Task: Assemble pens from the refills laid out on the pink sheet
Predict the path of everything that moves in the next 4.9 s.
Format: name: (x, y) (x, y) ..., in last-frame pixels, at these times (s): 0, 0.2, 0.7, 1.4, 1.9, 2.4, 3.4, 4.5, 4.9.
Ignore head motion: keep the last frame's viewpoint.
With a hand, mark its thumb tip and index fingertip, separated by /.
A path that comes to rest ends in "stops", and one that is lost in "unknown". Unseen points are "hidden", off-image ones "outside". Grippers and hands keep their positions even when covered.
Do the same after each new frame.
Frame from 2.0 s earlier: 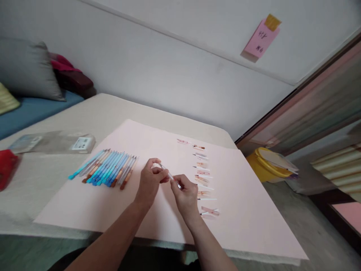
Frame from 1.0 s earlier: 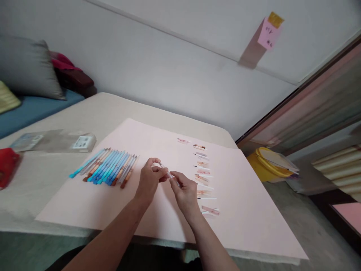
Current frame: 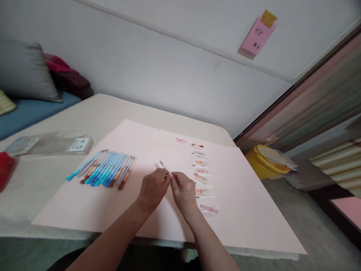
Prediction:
left hand: (168, 175)/(169, 179) (167, 175)/(166, 180) (163, 169)/(160, 167) (164, 167)/(161, 172) (165, 167)/(163, 171) (164, 168)/(159, 174) (161, 163)/(164, 166) (160, 164)/(162, 172) (161, 165)/(162, 173)
right hand: (174, 177)/(170, 175) (172, 178)/(168, 176) (173, 176)/(170, 174) (170, 179)/(168, 175) (171, 178)/(168, 175) (168, 180)/(166, 176) (168, 177)/(167, 175) (167, 178)/(168, 177) (166, 181)/(167, 178)

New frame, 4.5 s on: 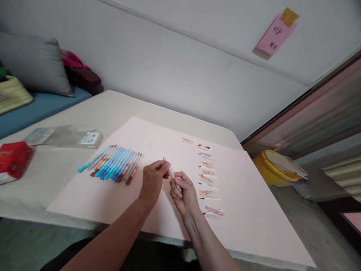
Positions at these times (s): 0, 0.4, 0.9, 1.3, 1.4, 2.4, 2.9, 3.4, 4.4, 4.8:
pale pink pen: (172, 175) (172, 175) (173, 175) (180, 181) (180, 181) (177, 181) (175, 180) (168, 170) stops
left hand: (170, 163)/(171, 170) (170, 164)/(171, 171) (172, 165)/(173, 173) (181, 175)/(181, 180) (180, 176)/(181, 180) (171, 165)/(170, 173) (169, 165)/(169, 172) (157, 157)/(158, 161) stops
right hand: (176, 177)/(176, 176) (174, 179)/(175, 177) (176, 179)/(175, 179) (183, 182)/(181, 181) (183, 183)/(182, 182) (186, 170)/(183, 177) (186, 169)/(181, 178) (188, 173)/(177, 171) (183, 179)/(176, 170) (185, 176)/(178, 170)

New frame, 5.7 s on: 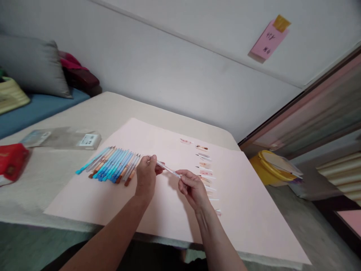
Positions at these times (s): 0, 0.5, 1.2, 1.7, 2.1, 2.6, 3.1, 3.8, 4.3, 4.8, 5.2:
left hand: (156, 156)/(158, 160) (156, 155)/(155, 159) (157, 156)/(155, 158) (162, 158)/(158, 159) (172, 164)/(170, 164) (170, 163)/(170, 161) (171, 164)/(171, 164) (173, 164)/(170, 167) (172, 165)/(171, 166) (171, 164)/(170, 163) (169, 160)/(168, 160)
right hand: (181, 176)/(177, 173) (177, 178)/(173, 174) (172, 183)/(171, 185) (170, 185)/(173, 180) (175, 176)/(174, 179) (176, 175)/(174, 180) (175, 176)/(172, 180) (175, 178)/(173, 180) (175, 174)/(172, 181) (175, 173)/(172, 179) (174, 179)/(172, 179)

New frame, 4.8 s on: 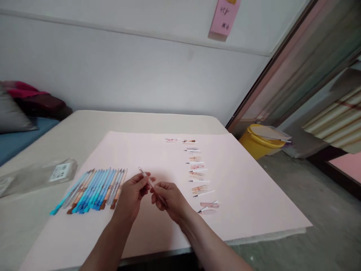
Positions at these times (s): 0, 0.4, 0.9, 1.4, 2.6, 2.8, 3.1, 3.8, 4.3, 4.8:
left hand: (149, 176)/(150, 174) (145, 173)/(147, 171) (147, 175)/(145, 179) (147, 175)/(147, 178) (145, 175)/(148, 179) (147, 175)/(152, 176) (146, 174)/(146, 183) (146, 174)/(151, 174) (148, 175)/(150, 178) (147, 176)/(147, 181)

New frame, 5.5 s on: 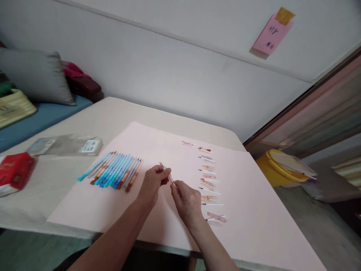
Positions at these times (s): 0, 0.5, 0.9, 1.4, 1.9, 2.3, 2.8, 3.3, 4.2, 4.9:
left hand: (171, 170)/(167, 174) (171, 169)/(166, 175) (169, 166)/(167, 174) (172, 169)/(169, 174) (172, 170)/(167, 177) (172, 170)/(168, 176) (175, 173)/(172, 179) (174, 172)/(170, 176) (176, 175)/(178, 170) (175, 172)/(174, 174)
right hand: (174, 186)/(173, 187) (175, 181)/(171, 188) (176, 179)/(171, 187) (176, 180)/(171, 189) (176, 181)/(171, 188) (185, 175)/(180, 180) (188, 174)/(184, 184) (176, 185)/(179, 188) (180, 183)/(180, 177) (177, 185)/(176, 179)

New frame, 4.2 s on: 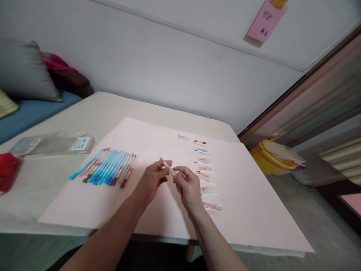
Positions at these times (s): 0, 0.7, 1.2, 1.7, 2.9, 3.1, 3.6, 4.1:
left hand: (170, 168)/(172, 163) (169, 166)/(168, 167) (172, 168)/(171, 168) (169, 166)/(167, 170) (170, 174)/(170, 179) (166, 166)/(166, 170) (165, 164)/(167, 169) (167, 165)/(169, 169)

